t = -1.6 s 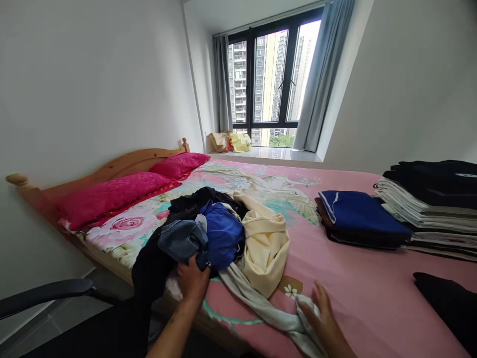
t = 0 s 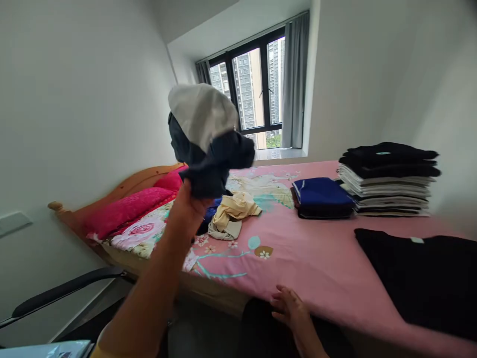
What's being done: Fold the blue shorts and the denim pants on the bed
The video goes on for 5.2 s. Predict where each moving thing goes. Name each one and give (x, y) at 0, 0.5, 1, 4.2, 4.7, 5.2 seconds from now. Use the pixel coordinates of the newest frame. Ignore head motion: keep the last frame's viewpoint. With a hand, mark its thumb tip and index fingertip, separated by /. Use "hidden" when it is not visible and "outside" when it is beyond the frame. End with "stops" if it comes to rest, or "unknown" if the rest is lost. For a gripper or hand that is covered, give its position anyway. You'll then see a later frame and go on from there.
blue denim shorts: (207, 144) outside outside outside outside outside
left hand: (188, 179)/(200, 174) (316, 343)/(315, 328) (302, 332)/(302, 323) (272, 303)/(275, 323) outside outside

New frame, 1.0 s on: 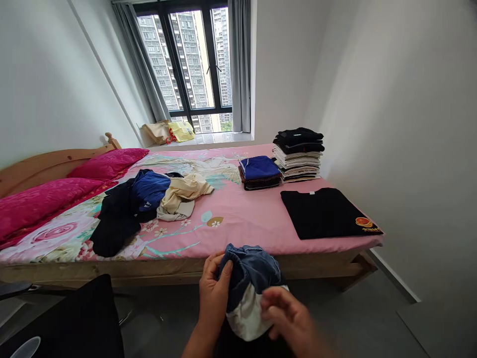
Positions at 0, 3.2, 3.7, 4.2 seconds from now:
blue denim shorts: (252, 286) (251, 294) (246, 289) (253, 303)
left hand: (231, 261)/(232, 257) (213, 254)/(216, 267) (271, 321)/(269, 329) (295, 352)/(284, 347)
right hand: (270, 305)/(266, 291) (308, 256)/(300, 255) (284, 273)/(282, 287) (290, 268)/(286, 268)

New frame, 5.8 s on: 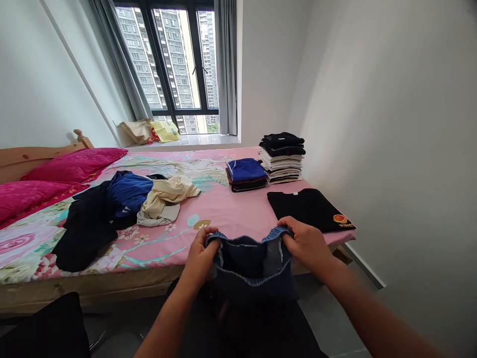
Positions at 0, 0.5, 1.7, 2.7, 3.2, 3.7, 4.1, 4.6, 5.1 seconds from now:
blue denim shorts: (252, 268) (237, 236) (222, 228) (221, 229) (221, 232) (222, 234) (223, 228) (220, 227) (219, 225)
left hand: (220, 238)/(217, 231) (198, 194)/(206, 188) unknown
right hand: (285, 234)/(278, 228) (269, 183)/(262, 180) (252, 243)/(256, 249) (260, 252)/(250, 244) (265, 241)/(259, 233) (254, 204)/(254, 210) (259, 201)/(261, 203) (229, 197)/(229, 194) (230, 196)/(232, 197)

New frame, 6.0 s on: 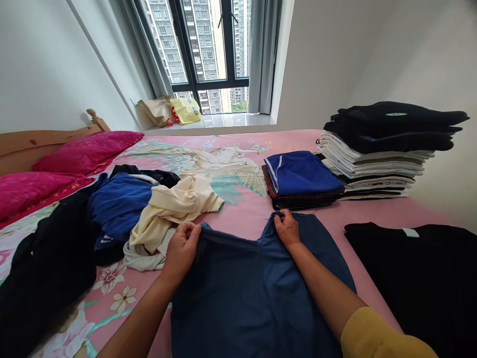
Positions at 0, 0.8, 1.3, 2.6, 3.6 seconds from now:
blue denim shorts: (257, 290) (265, 322) (264, 327) hidden hidden
left hand: (201, 224)/(197, 231) (209, 327)/(211, 292) outside unknown
right hand: (276, 215)/(277, 214) (314, 287)/(307, 260) outside unknown

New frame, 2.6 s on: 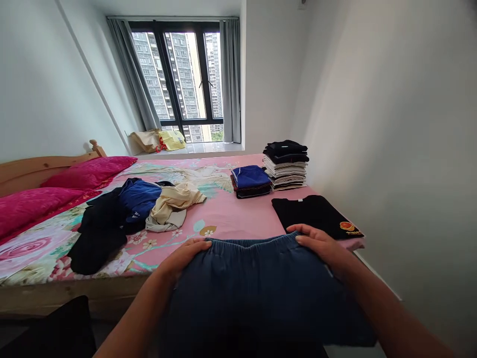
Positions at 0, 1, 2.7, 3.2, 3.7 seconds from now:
blue denim shorts: (257, 293) (259, 317) (252, 319) (254, 313) (238, 305)
left hand: (212, 249)/(209, 252) (216, 287)/(222, 286) (247, 283)/(249, 276) (247, 295)/(251, 276) (263, 322)/(278, 294)
right hand: (296, 239)/(289, 232) (292, 270)/(282, 264) (252, 290)/(252, 281) (260, 293)/(255, 286) (263, 270)/(259, 277)

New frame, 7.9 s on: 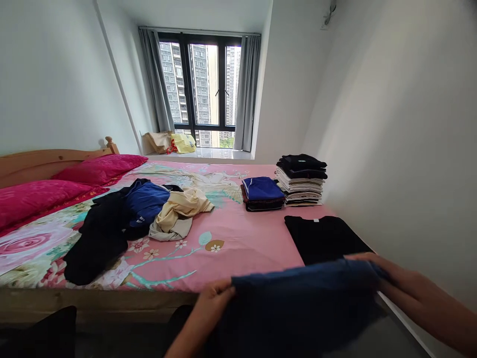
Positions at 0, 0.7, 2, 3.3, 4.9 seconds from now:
blue denim shorts: (298, 303) (243, 253) (242, 252) (238, 251) (238, 253)
left hand: (239, 283)/(245, 286) (209, 292)/(215, 284) (214, 243)/(224, 240) (235, 262)/(233, 246) unknown

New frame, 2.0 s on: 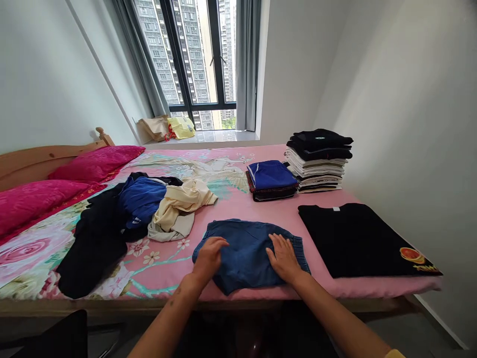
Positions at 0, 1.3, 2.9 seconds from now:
left hand: (217, 250)/(228, 244) (243, 266)/(239, 247) unknown
right hand: (267, 249)/(267, 236) (280, 247)/(279, 235) (308, 283)/(300, 262)

